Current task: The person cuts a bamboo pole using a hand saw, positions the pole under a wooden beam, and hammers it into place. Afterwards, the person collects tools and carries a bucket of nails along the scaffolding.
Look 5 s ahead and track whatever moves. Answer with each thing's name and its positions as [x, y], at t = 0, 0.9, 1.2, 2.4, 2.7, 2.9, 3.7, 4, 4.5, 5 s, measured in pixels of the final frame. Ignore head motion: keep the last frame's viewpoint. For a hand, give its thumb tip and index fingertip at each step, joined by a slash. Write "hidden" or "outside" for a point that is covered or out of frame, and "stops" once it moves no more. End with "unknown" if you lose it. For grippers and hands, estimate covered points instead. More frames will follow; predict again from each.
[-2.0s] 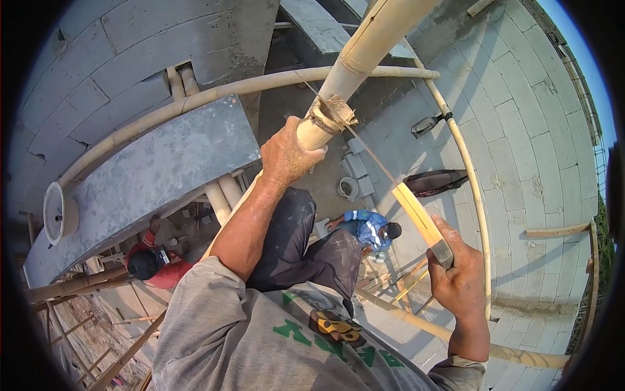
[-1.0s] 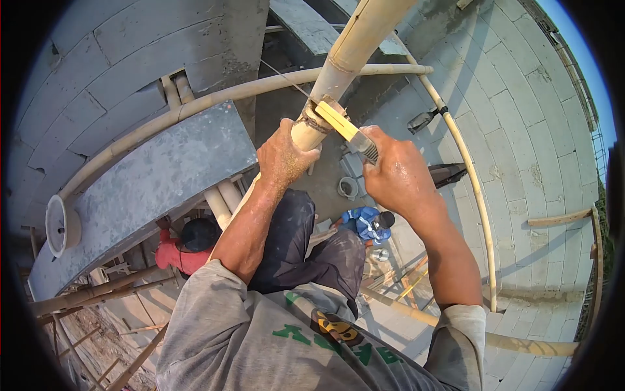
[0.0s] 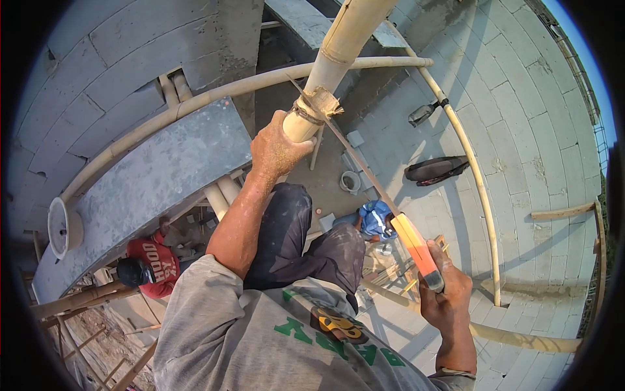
hand saw with yellow-orange handle: [393, 210] [380, 191] [384, 200] [388, 206] [342, 133] [375, 181] [356, 143] [367, 173] [365, 180] [360, 174]
right hand: [423, 278]/[432, 242] [412, 254]/[422, 220] [415, 261]/[419, 231] [414, 267]/[419, 238] [377, 198]/[379, 165] [402, 243]/[408, 213] [387, 213]/[391, 180] [394, 241]/[398, 209] [387, 233]/[391, 201] [390, 239]/[395, 202]

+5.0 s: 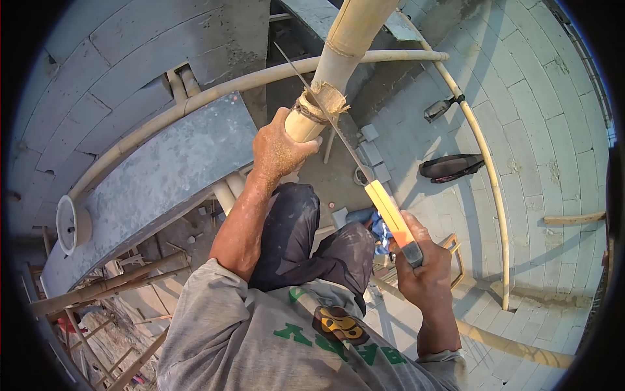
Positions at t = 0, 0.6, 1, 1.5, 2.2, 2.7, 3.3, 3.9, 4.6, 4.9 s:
hand saw with yellow-orange handle: [369, 181] [324, 117] [327, 117] [357, 140] [358, 158] [375, 186] [335, 112] [366, 140] [378, 146] [355, 140]
right hand: [398, 252]/[406, 213] [361, 195]/[368, 150] [365, 194]/[372, 153] [383, 212]/[394, 176] [385, 224]/[392, 190] [390, 243]/[397, 216] [363, 179]/[369, 144] [379, 216]/[388, 183] [388, 221]/[393, 191] [374, 211]/[381, 180]

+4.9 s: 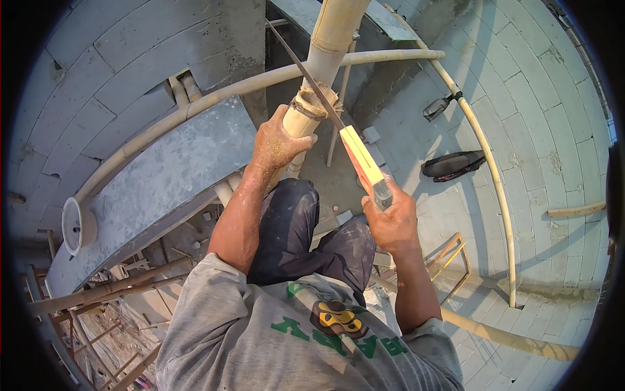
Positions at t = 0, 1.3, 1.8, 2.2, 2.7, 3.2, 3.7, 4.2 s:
hand saw with yellow-orange handle: [344, 130] [376, 192] [376, 181] [355, 156] [388, 207] [340, 130] [361, 168] [334, 126]
right hand: [365, 198]/[370, 168] [395, 259]/[402, 228] [402, 248]/[403, 217] [387, 238]/[391, 202] [409, 267]/[413, 236] [374, 213]/[378, 174] [386, 232]/[395, 193] [368, 199]/[374, 159]

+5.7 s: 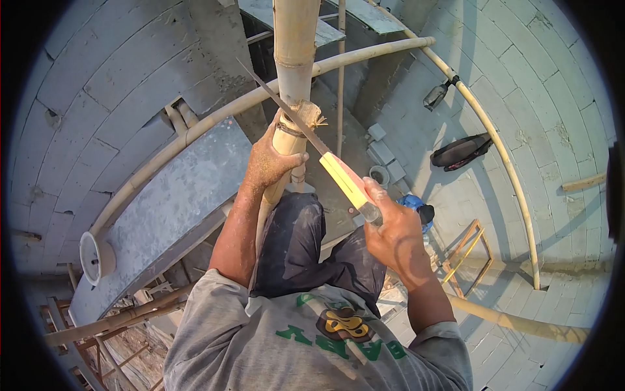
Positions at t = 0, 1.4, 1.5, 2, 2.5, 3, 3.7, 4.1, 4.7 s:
hand saw with yellow-orange handle: [325, 155] [360, 197] [330, 160] [318, 147] [333, 164] [362, 196] [384, 218] [337, 167] [360, 193]
right hand: [369, 222]/[369, 182] [391, 256]/[393, 218] [371, 221]/[372, 180] [363, 215]/[365, 170] [374, 224]/[377, 184] [396, 258]/[399, 214] [418, 281]/[423, 241] [382, 231]/[385, 191] [394, 248]/[396, 213]

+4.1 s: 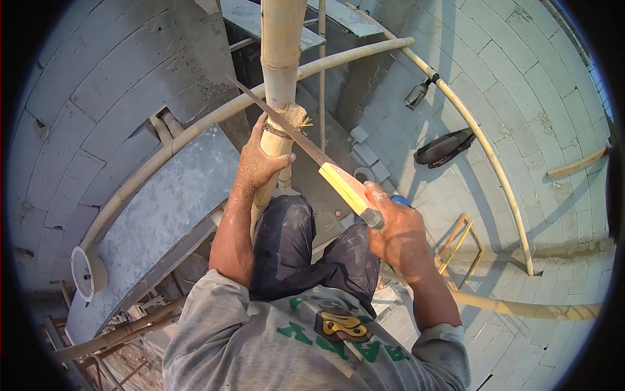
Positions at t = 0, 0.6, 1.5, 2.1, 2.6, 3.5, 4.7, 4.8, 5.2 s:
hand saw with yellow-orange handle: [324, 165] [348, 189] [384, 188] [295, 136] [369, 194] [307, 138] [351, 184] [299, 139] [372, 193]
right hand: [373, 225]/[373, 185] [386, 241]/[385, 206] [413, 248]/[412, 213] [356, 187]/[348, 152] [416, 243]/[410, 214] [357, 199]/[356, 164] [387, 237]/[389, 195] [352, 195]/[349, 153] [408, 245]/[408, 209]

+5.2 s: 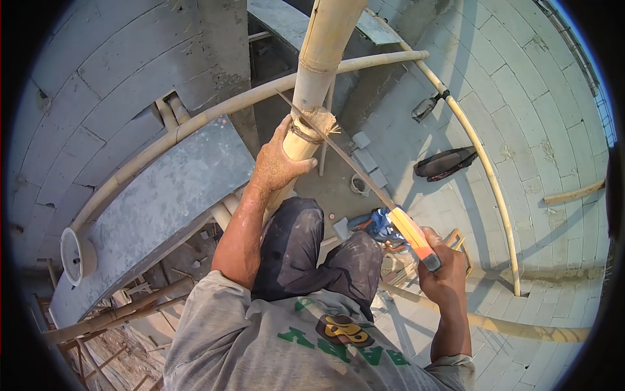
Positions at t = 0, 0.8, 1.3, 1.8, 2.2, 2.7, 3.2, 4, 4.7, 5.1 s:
hand saw with yellow-orange handle: [391, 207] [354, 166] [380, 171] [327, 126] [350, 35] [263, 59] [152, 205] [113, 222] [109, 226] [109, 226]
bamboo pole with wire-wrapped end: [299, 146] [293, 145] [295, 147] [294, 148] [207, 174] hidden hidden hidden hidden hidden
left hand: [311, 163]/[288, 116] [307, 160]/[282, 138] [308, 161]/[285, 138] [306, 161]/[282, 141] [232, 172]/[200, 150] unknown
right hand: [420, 260]/[424, 227] [409, 231]/[406, 192] [439, 234]/[428, 198] [400, 174]/[387, 146] [439, 112]/[418, 66] [339, 97]/[333, 72] [142, 174]/[181, 169] [121, 206]/[116, 197] [58, 299]/[57, 306] unknown

